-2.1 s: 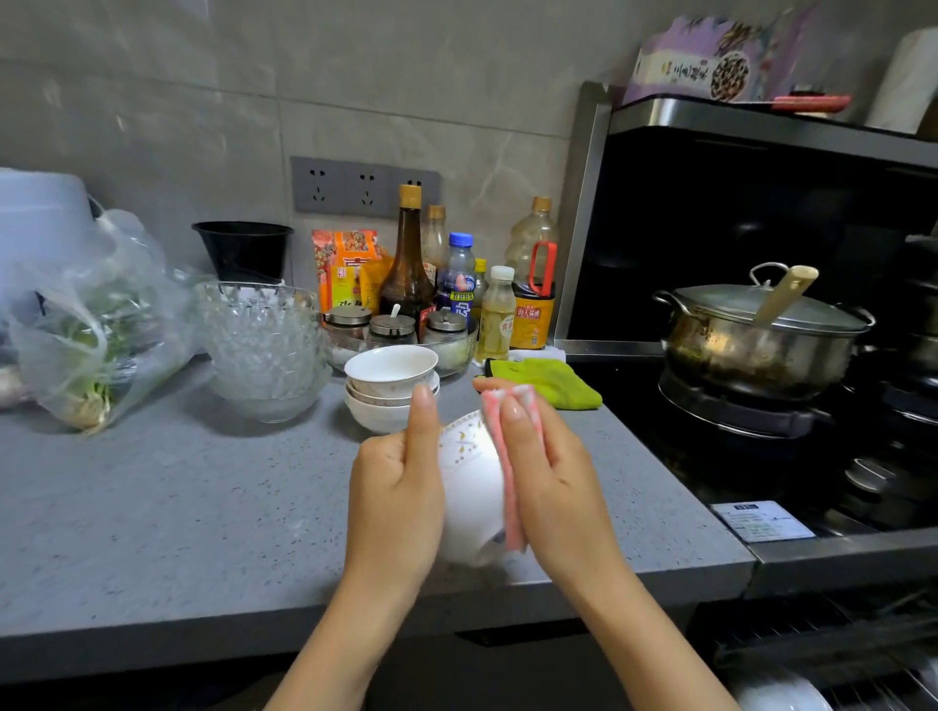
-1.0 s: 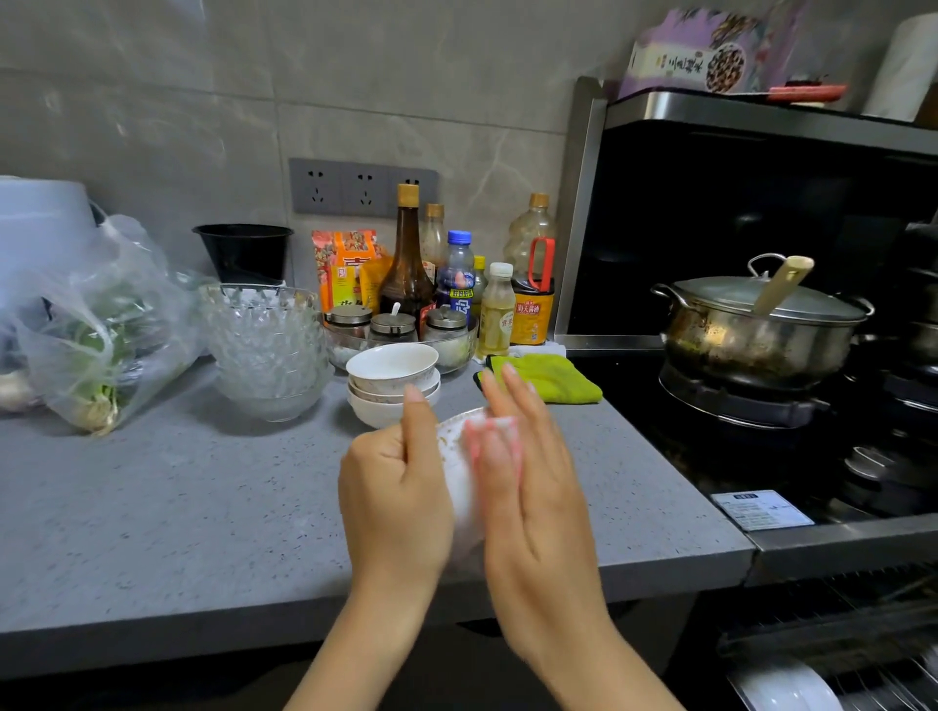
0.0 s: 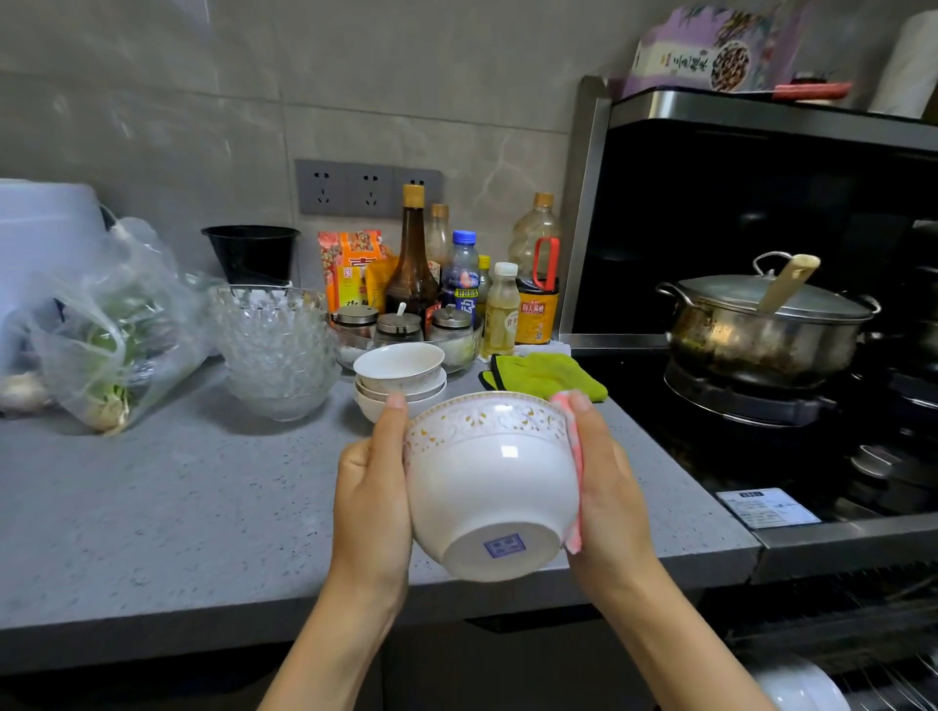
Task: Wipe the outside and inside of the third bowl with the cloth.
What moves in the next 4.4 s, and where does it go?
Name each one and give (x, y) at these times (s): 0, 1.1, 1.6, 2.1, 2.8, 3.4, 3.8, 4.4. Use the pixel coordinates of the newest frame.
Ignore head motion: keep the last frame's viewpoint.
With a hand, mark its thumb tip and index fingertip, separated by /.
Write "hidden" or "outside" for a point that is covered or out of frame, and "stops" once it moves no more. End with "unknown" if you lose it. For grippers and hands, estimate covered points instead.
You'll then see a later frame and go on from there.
white bowl with gold-patterned rim: (491, 484) (484, 482) (473, 495) (496, 522) (486, 487) (474, 501) (493, 509) (482, 493)
pink and white striped cloth: (575, 466) (533, 475) (546, 474) (542, 443) (538, 469) (553, 477) (554, 439) (510, 432)
left hand: (405, 401)/(445, 453) (415, 387)/(420, 475) (429, 391)/(437, 457) (507, 400)/(471, 474) (418, 384)/(434, 473) (384, 400)/(429, 466) (481, 380)/(476, 479) (436, 370)/(453, 473)
right hand: (555, 376)/(527, 444) (559, 393)/(510, 355) (540, 382)/(484, 420) (510, 397)/(536, 480) (546, 388)/(497, 361) (537, 385)/(493, 460) (514, 381)/(546, 472) (511, 397)/(474, 371)

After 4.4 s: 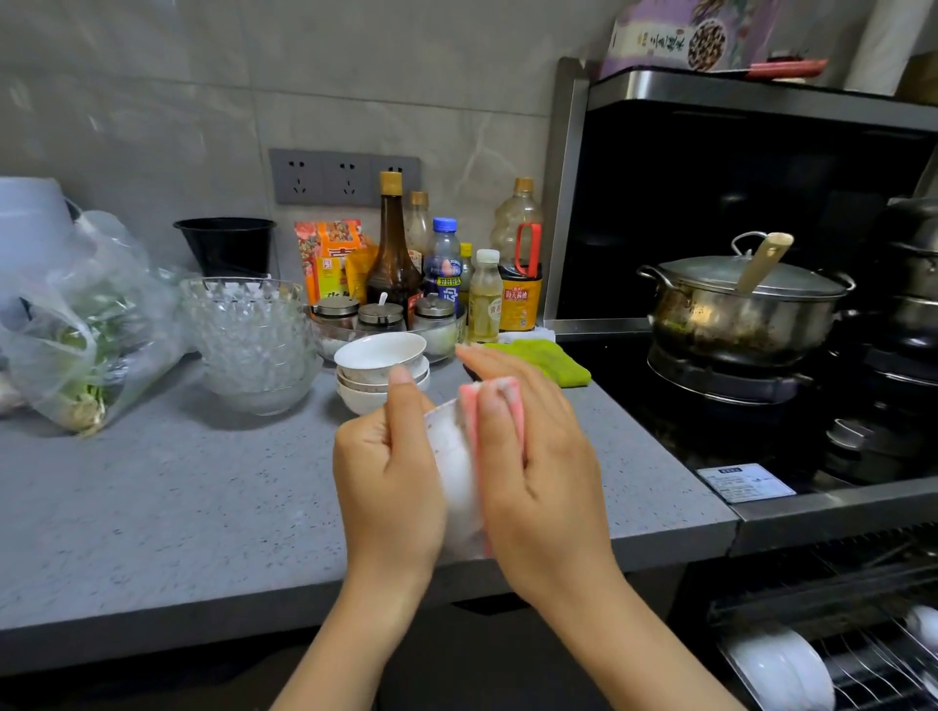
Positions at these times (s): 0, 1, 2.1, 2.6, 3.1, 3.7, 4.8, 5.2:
white bowl with gold-patterned rim: (457, 476) (447, 473) (477, 471) (451, 475) (471, 470) (451, 514) (463, 470) (452, 443)
pink and white striped cloth: (484, 415) (473, 424) (539, 474) (481, 514) (444, 564) (456, 569) (440, 565) (442, 532)
left hand: (408, 355)/(429, 458) (401, 360)/(448, 449) (452, 451)/(488, 439) (427, 452)/(456, 442) (419, 443)/(443, 420) (406, 466)/(433, 445) (441, 472)/(441, 454) (429, 450)/(430, 416)
right hand: (483, 380)/(447, 356) (467, 401)/(446, 341) (539, 416)/(529, 495) (447, 518)/(435, 488) (458, 564)/(391, 510) (468, 575)/(437, 532) (438, 577)/(408, 524) (445, 518)/(423, 482)

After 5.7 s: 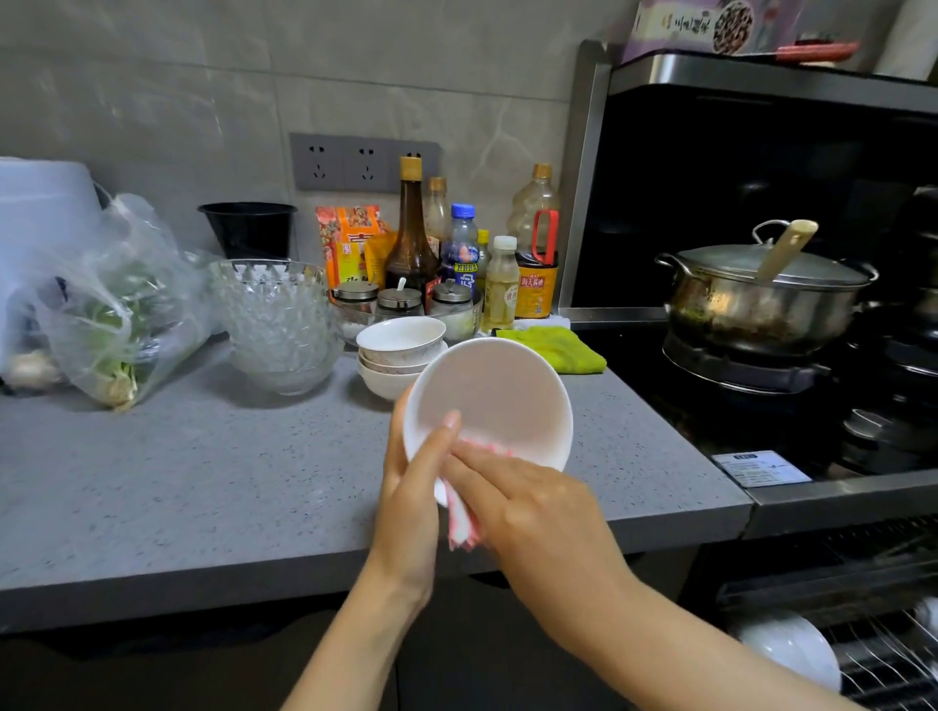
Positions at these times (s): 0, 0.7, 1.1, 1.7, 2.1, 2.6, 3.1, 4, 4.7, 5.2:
white bowl with gold-patterned rim: (488, 419) (489, 433) (476, 451) (506, 521) (512, 468) (504, 469) (502, 451) (461, 436) (449, 429) (473, 421)
pink and white striped cloth: (463, 504) (487, 495) (488, 503) (540, 477) (475, 539) (474, 520) (531, 500) (564, 465) (485, 410) (514, 392)
left hand: (469, 422)/(465, 410) (464, 394)/(465, 361) (442, 406)/(459, 381) (495, 446)/(516, 446) (467, 420)/(499, 429) (464, 430)/(490, 435) (442, 385)/(512, 400) (394, 388)/(437, 383) (405, 375)/(447, 382) (419, 365)/(460, 371)
right hand: (472, 496)/(442, 456) (505, 467)/(482, 443) (496, 500)/(478, 464) (560, 525)/(515, 466) (451, 622)/(451, 484) (501, 577)/(467, 490) (481, 527)/(514, 530) (542, 402)/(506, 435) (462, 456)/(453, 378) (500, 421)/(482, 357)

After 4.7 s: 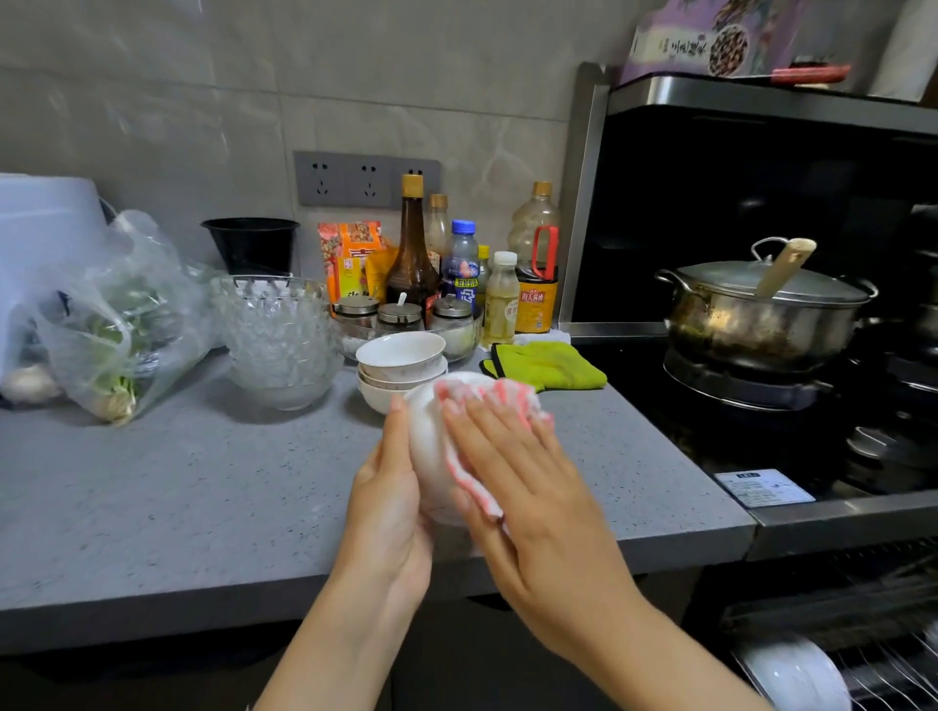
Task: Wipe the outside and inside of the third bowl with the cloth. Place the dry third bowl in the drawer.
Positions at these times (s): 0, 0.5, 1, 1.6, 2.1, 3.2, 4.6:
white bowl with gold-patterned rim: (447, 447) (473, 439) (452, 436) (636, 474) (915, 576) (859, 662) (829, 684)
pink and white striped cloth: (484, 428) (512, 411) (588, 452) (614, 466) (637, 479) stops
left hand: (403, 392)/(445, 399) (418, 382)/(459, 388) (388, 391)/(421, 386) (597, 419)/(626, 424) (860, 511)/(904, 531) (856, 701)/(810, 640) outside/(809, 666)
right hand: (459, 477)/(451, 397) (499, 441)/(480, 376) (606, 394)/(576, 424) (694, 441)/(636, 442) outside/(909, 533) (862, 624)/(855, 619) (808, 651)/(811, 639)

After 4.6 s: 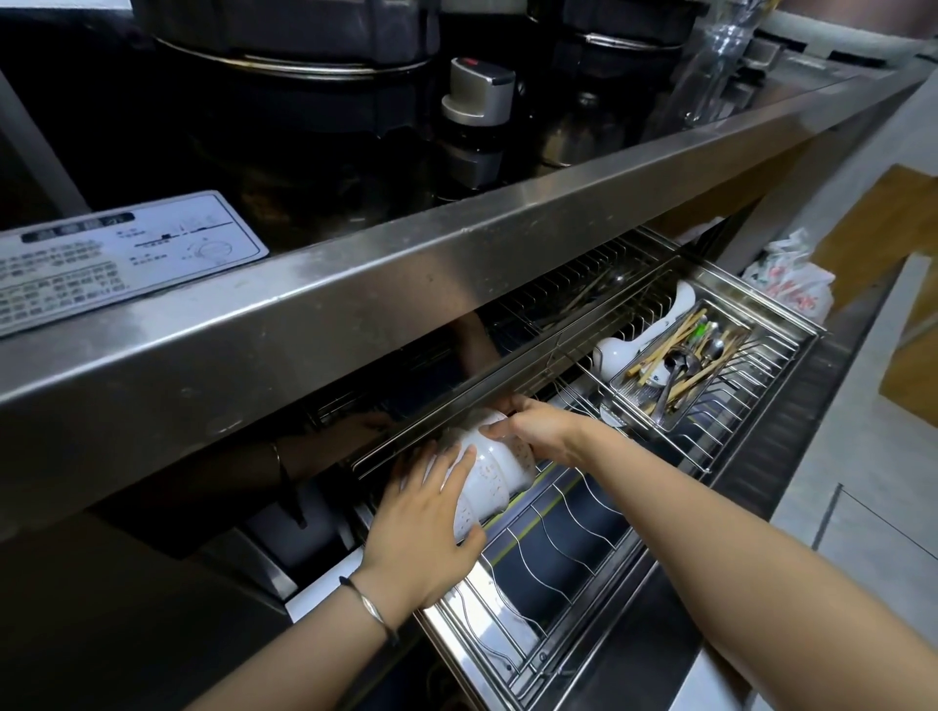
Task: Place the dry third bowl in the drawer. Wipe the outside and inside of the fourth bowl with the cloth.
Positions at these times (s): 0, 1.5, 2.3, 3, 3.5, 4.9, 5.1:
white bowl with gold-patterned rim: (503, 454) outside stops

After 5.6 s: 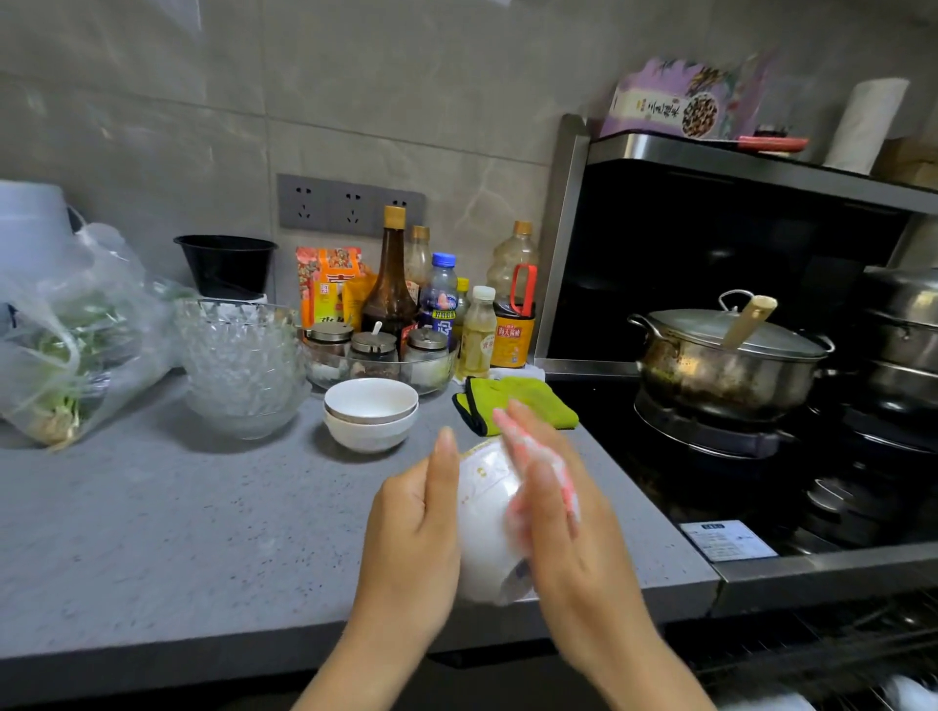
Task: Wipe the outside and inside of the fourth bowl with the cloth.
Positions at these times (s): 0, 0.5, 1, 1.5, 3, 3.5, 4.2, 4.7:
white bowl with gold-patterned rim: (490, 520) (450, 527) (479, 548) (509, 571) (476, 598) (467, 594) (456, 589) (460, 587)
pink and white striped cloth: (539, 469) (476, 507) (502, 520) (562, 529) (500, 550) (442, 561) (521, 577) (529, 580)
left hand: (457, 425)/(485, 498) (437, 443)/(466, 521) (454, 451)/(460, 533) (471, 469)/(460, 539) (475, 448)/(472, 548) (402, 434)/(447, 542) (446, 449)/(397, 554) (412, 442)/(416, 547)
right hand: (527, 461)/(483, 404) (459, 539)/(456, 411) (492, 458)/(462, 424) (537, 435)/(582, 555) (481, 464)/(501, 590) (468, 497)/(435, 428) (493, 463)/(526, 591) (531, 470)/(463, 526)

